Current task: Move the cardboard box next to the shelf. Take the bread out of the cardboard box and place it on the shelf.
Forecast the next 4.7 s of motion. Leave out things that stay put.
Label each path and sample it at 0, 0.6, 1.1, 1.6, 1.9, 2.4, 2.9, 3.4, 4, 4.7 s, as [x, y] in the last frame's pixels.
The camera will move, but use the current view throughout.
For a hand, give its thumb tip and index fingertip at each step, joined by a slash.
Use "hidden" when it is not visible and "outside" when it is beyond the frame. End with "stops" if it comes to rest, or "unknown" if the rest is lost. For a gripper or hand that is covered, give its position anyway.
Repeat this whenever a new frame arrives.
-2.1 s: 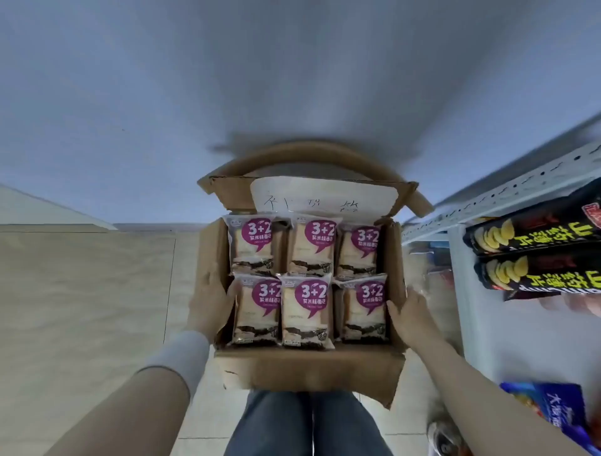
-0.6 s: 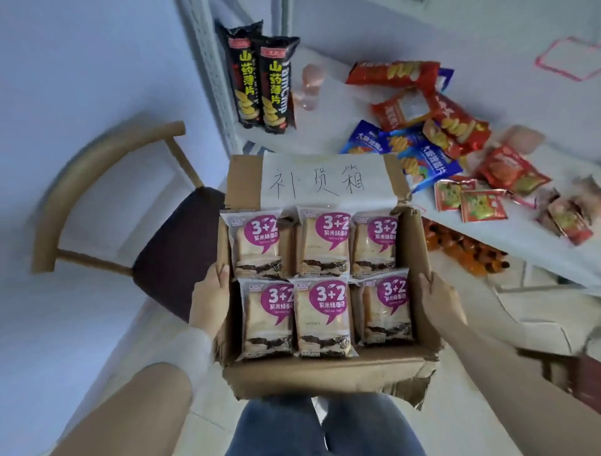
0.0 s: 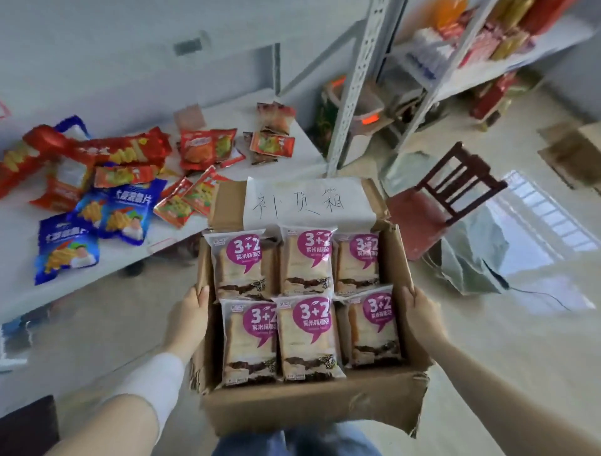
cardboard box with paper label: [305, 306] [435, 193] [447, 192] [435, 202] stops
purple 3+2 bread pack: [306, 260] [306, 260] [306, 260] [306, 260] [306, 260] [475, 164] [486, 152] [491, 66] outside outside
purple 3+2 bread pack: [307, 337] [307, 337] [307, 337] [307, 337] [307, 337] [443, 188] [459, 183] [508, 132] outside outside
left hand: [205, 284]/[203, 288] [387, 131]/[379, 136] [417, 148]/[409, 154] [411, 161]/[403, 165] [408, 163]/[401, 167] [458, 185]/[450, 175] [465, 177]/[462, 168] [463, 79]/[453, 68] outside outside
right hand: [405, 286]/[400, 295] [523, 225]/[515, 236] [500, 227]/[496, 236] [477, 236]/[474, 245] [472, 240]/[468, 249] [422, 205]/[434, 219] [434, 205]/[436, 213] [458, 185]/[460, 183] [336, 17]/outside outside

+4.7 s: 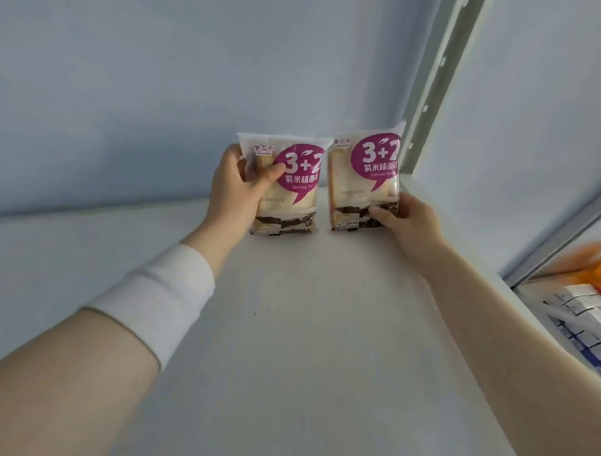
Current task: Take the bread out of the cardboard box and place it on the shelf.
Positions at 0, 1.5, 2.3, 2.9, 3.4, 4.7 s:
purple 3+2 bread pack: [285, 184] [292, 130] stops
purple 3+2 bread pack: [364, 179] [356, 134] stops
left hand: [282, 163]/[262, 151] outside outside outside outside unknown
right hand: [368, 207]/[372, 196] outside unknown

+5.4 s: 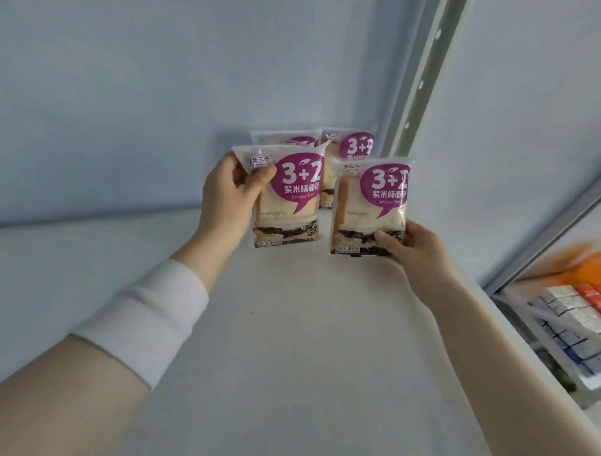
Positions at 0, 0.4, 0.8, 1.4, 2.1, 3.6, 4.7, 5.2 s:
purple 3+2 bread pack: [285, 195] [294, 182] [291, 182] [291, 167] stops
purple 3+2 bread pack: [370, 207] [351, 187] [351, 184] [353, 167] stops
left hand: [272, 163]/[261, 156] [281, 160]/[267, 153] [286, 158]/[254, 146] outside outside outside unknown
right hand: [373, 235]/[375, 226] [353, 207]/[356, 202] [354, 210]/[390, 181] outside unknown

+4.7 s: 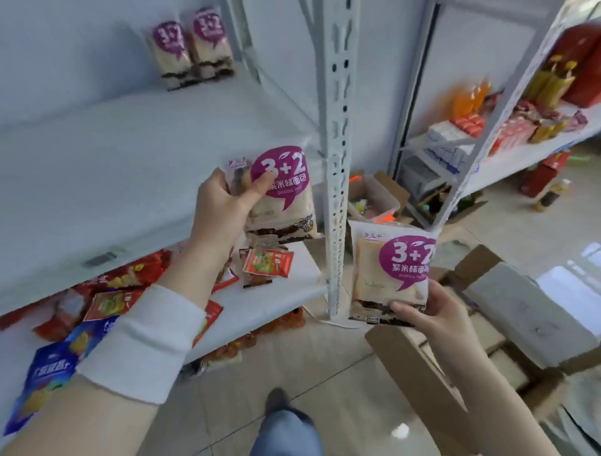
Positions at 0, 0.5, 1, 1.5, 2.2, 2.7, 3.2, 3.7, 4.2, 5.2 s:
purple 3+2 bread pack: [277, 195] [74, 123] [167, 64] stops
purple 3+2 bread pack: [391, 275] [204, 122] [223, 59] [219, 56] [212, 55] stops
white toast in clear wrapper: [485, 331] [485, 331] [485, 331] [485, 331] [485, 331] [485, 331] [485, 331] [478, 336] [499, 331] [2, 205]
white toast in clear wrapper: [446, 354] [446, 354] [446, 354] [446, 354] [446, 354] [446, 354] [446, 354] [452, 358] [501, 401] [122, 151]
left hand: [275, 170]/[254, 182] [73, 102]/[54, 107] [165, 50]/[153, 49] [166, 48]/[145, 48] [254, 192]/[258, 163] [425, 384]/[435, 357] [468, 336]/[468, 321] [485, 332]/[470, 308] [494, 332]/[489, 321] outside
right hand: [389, 310]/[392, 285] [198, 141]/[206, 132] [223, 72]/[232, 63] [222, 69]/[241, 53] [299, 213]/[304, 182] outside [479, 382]/[490, 382] [447, 360]/[455, 373] [498, 418]/[500, 420] [110, 157]/[161, 160]

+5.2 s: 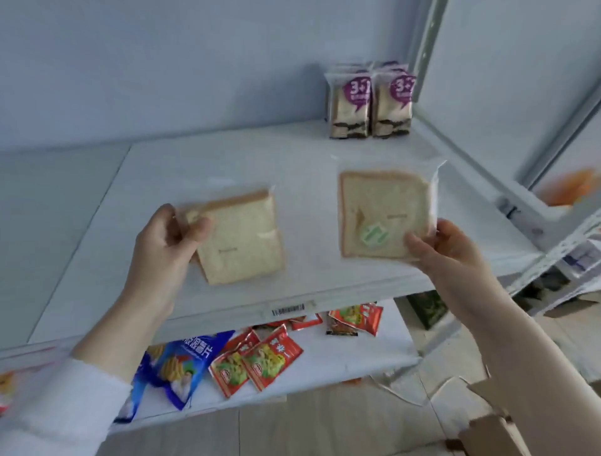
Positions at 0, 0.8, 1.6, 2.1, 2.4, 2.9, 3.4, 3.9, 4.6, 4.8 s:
white toast in clear wrapper: [239, 237] [248, 106] [254, 105] stops
white toast in clear wrapper: [386, 214] [296, 105] stops
white toast in clear wrapper: outside outside outside outside outside outside outside outside outside [516, 290]
left hand: [209, 213]/[189, 232] [234, 93]/[228, 90] [260, 154]/[252, 130] [468, 291]/[468, 254] outside outside outside/[594, 441] outside outside [496, 253]/[487, 261]
right hand: [402, 228]/[401, 225] [305, 116]/[319, 106] [295, 155]/[299, 128] [531, 329]/[538, 284] outside outside outside outside outside outside

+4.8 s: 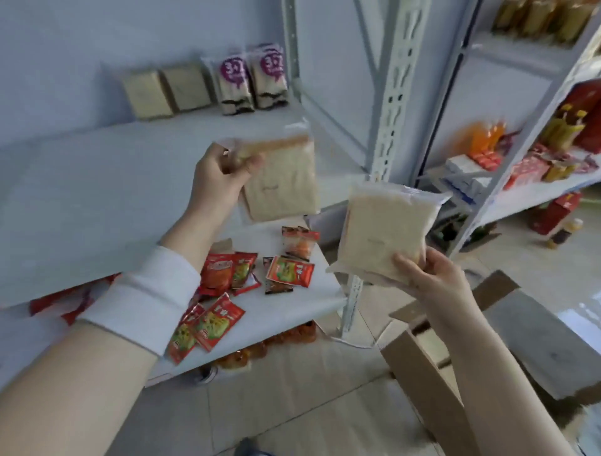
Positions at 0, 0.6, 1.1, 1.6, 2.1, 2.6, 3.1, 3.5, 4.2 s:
white toast in clear wrapper: [278, 179] [119, 135] [135, 97] stops
white toast in clear wrapper: [387, 233] [187, 123] [188, 93] [181, 90] stops
white toast in clear wrapper: [516, 394] [516, 394] [516, 394] [516, 394] [516, 394] [516, 394] [516, 394] [514, 397] [551, 386]
white toast in clear wrapper: [457, 376] [457, 376] [457, 376] [457, 376] [457, 376] [457, 376] [457, 376] [457, 381] [489, 393]
left hand: [262, 156]/[245, 158] [102, 118]/[89, 117] [125, 88]/[113, 87] [126, 97]/[99, 92] [190, 155]/[199, 142] [462, 296]/[466, 282] [481, 349]/[480, 341] [515, 386]/[502, 373] [560, 382]/[548, 366]
right hand: [391, 255]/[392, 249] [191, 131]/[205, 129] [196, 103]/[210, 96] [192, 112]/[206, 86] [237, 163]/[258, 144] [523, 356]/[534, 355] [514, 402]/[520, 412] [452, 376]/[459, 394] [483, 396]/[487, 405]

